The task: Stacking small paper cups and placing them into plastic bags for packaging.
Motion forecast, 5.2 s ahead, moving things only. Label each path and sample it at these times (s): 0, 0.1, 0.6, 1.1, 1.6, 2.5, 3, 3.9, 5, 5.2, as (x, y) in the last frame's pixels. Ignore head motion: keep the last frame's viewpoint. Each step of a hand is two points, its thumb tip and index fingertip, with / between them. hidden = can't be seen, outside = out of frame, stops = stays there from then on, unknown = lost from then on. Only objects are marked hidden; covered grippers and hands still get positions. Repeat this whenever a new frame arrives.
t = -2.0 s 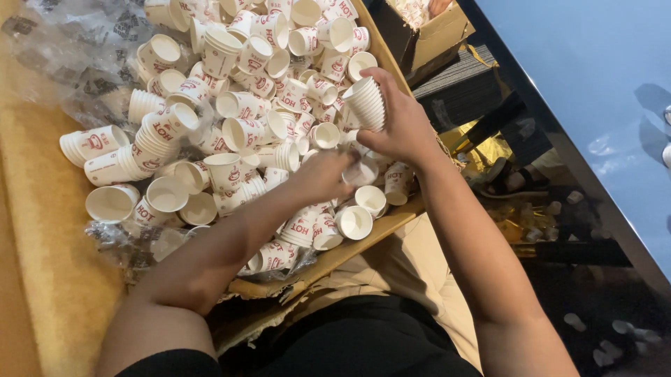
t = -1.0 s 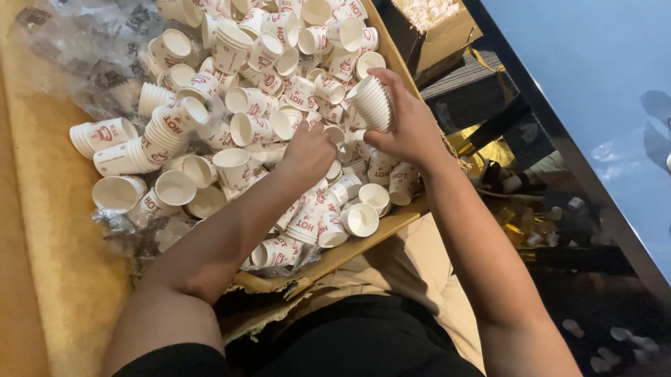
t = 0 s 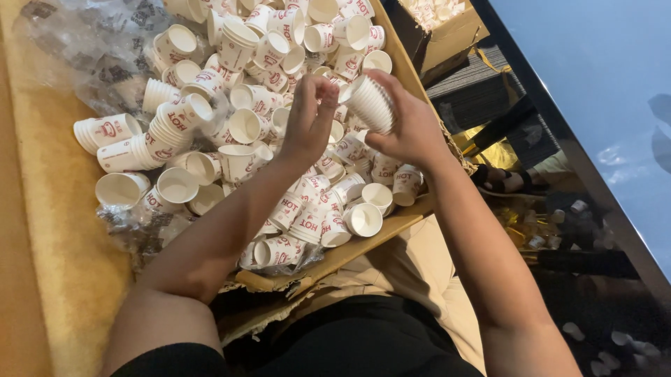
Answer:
tall stack of paper cups: (370, 104) (378, 100) (361, 121) (371, 106) (371, 105) (377, 92) (379, 94) (372, 99) (372, 92) (352, 108)
left hand: (335, 91)/(330, 87) (352, 139)/(343, 117) (321, 105)/(330, 88) (316, 95)/(325, 77) (329, 123)/(326, 125) (329, 177)/(322, 153) (336, 159)/(329, 120) (310, 66)/(306, 70) (346, 134)/(317, 121) (327, 77)/(318, 76)
right hand: (370, 141)/(365, 75) (374, 133)/(379, 67) (366, 154)/(357, 86) (374, 143)/(367, 77) (374, 138)/(373, 72) (378, 127)/(385, 58) (378, 129)/(384, 60) (375, 134)/(375, 66) (375, 129)/(380, 62) (369, 144)/(358, 77)

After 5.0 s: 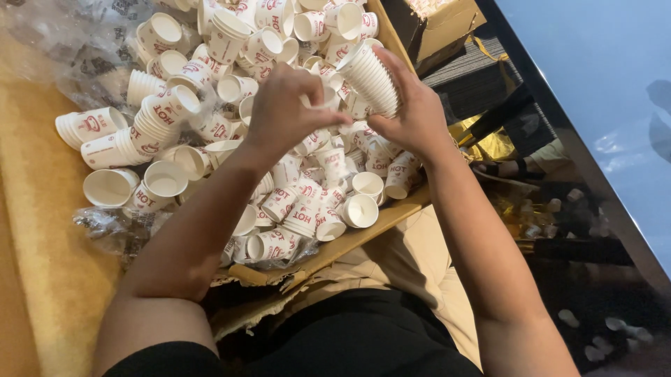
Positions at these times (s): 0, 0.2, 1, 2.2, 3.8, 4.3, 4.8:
tall stack of paper cups: (370, 80) (349, 96) (375, 70) (369, 111) hidden hidden (634, 122)
clear plastic sleeve bag: hidden hidden hidden hidden outside outside (222, 185)
left hand: (343, 123)/(313, 110) (323, 62)/(314, 62) (363, 127)/(344, 76) (335, 93)/(329, 64) (86, 22)/outside (78, 31)/(62, 8) (349, 73)/(337, 4)
right hand: (373, 118)/(379, 47) (367, 133)/(356, 63) (376, 111)/(387, 41) (381, 150)/(419, 72) unknown

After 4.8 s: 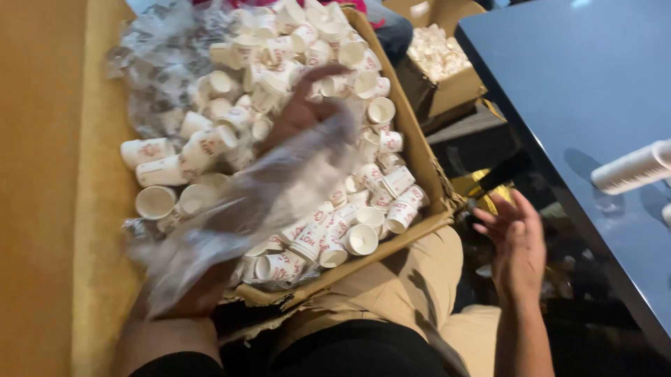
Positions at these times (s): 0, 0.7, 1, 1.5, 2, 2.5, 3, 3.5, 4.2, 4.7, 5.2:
tall stack of paper cups: (632, 169) (632, 169) (632, 169) (595, 150) (609, 171) (579, 203) (652, 219) (643, 243) outside outside outside
clear plastic sleeve bag: (246, 209) outside outside (657, 126) (623, 171) (591, 203) (670, 221) (655, 247) outside outside outside
left hand: (355, 121)/(349, 68) (567, 233)/(582, 231) (618, 164)/(615, 167) (577, 134)/(581, 134) (571, 147)/(574, 150) (627, 173)/(633, 171) (603, 238)/(661, 206) (629, 217)/(608, 211) (593, 167)/(573, 153) (603, 186)/(588, 147) (607, 147)/(608, 115)
right hand: (518, 222)/(516, 192) (617, 255)/(615, 246) (663, 212)/(670, 201) (612, 163)/(610, 162) (589, 183)/(602, 174) (627, 175)/(642, 164) (665, 207)/(661, 193) (668, 219)/(618, 207) (597, 196)/(632, 202) (616, 163)/(639, 178) (616, 176)/(646, 176)

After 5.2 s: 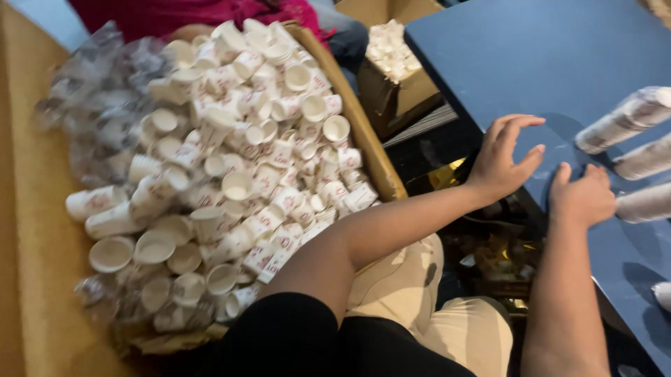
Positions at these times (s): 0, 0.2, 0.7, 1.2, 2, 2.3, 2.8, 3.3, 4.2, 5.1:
short stack of paper cups: hidden hidden hidden hidden (312, 129) (300, 140) (282, 149) (309, 138) (290, 149) (300, 143)
left hand: (541, 153)/(537, 122) (463, 152)/(469, 128) (246, 181)/(233, 174) (244, 151)/(222, 152) (257, 197)/(256, 187) (246, 170)/(239, 165) (286, 156)/(287, 152) (254, 168)/(257, 168) (288, 155)/(290, 166) (265, 164)/(260, 162)
right hand: (565, 171)/(593, 169) (554, 176)/(570, 171) (381, 186)/(375, 165) (311, 151)/(317, 146) (297, 141)/(305, 118) (291, 155)/(299, 129) (274, 168)/(269, 131) (299, 155)/(302, 121) (287, 169)/(278, 112) (291, 161)/(286, 109)

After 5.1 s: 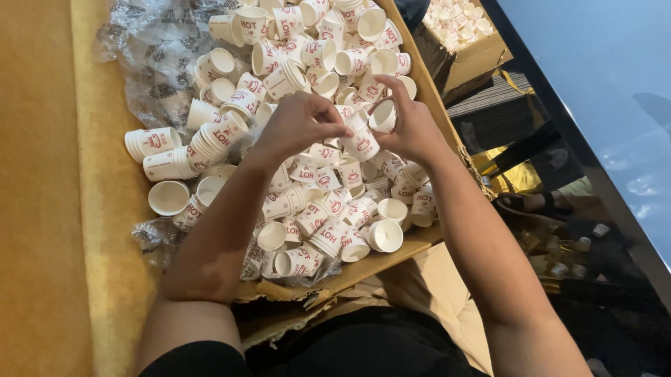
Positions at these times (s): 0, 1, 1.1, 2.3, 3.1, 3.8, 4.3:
short stack of paper cups: (384, 115) (368, 118) (371, 122) (366, 129) (369, 129) (388, 107) (366, 128)
left hand: (347, 134)/(340, 131) (362, 121)/(352, 133) (366, 128)/(365, 135) (357, 120)/(359, 124) (356, 141)/(353, 135) (364, 182)/(372, 179) (342, 120)/(352, 101)
right hand: (370, 133)/(377, 76) (368, 144)/(365, 84) (367, 145)/(361, 88) (363, 151)/(350, 105) (369, 151)/(358, 94) (379, 122)/(387, 86) (362, 150)/(360, 88)

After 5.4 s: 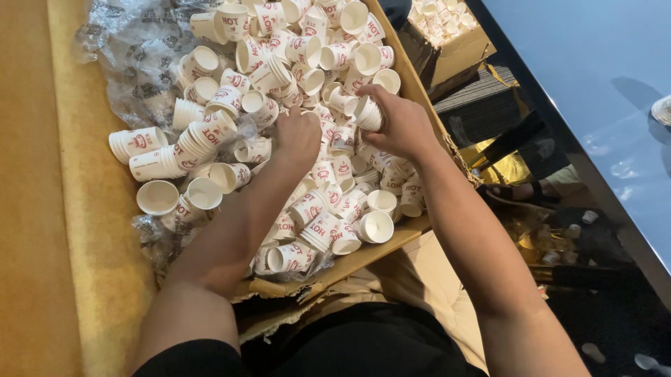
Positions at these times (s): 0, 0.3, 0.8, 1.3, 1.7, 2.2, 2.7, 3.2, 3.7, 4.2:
short stack of paper cups: (368, 113) (368, 116) (359, 125) (370, 108) (360, 126) (377, 99) (371, 108) (368, 116) (373, 102) (375, 108)
left hand: (309, 137)/(306, 136) (318, 107)/(314, 106) (365, 133)/(349, 134) (326, 137)/(314, 138) (343, 135)/(339, 131) (338, 151)/(331, 139) (341, 136)/(316, 133) (355, 112)/(356, 116) (323, 102)/(318, 100) (352, 111)/(363, 101)
right hand: (366, 135)/(361, 92) (367, 141)/(359, 97) (359, 151)/(343, 96) (365, 130)/(363, 85) (357, 145)/(351, 92) (371, 122)/(378, 66) (366, 130)/(366, 83) (365, 145)/(352, 96) (369, 125)/(369, 70) (366, 137)/(361, 81)

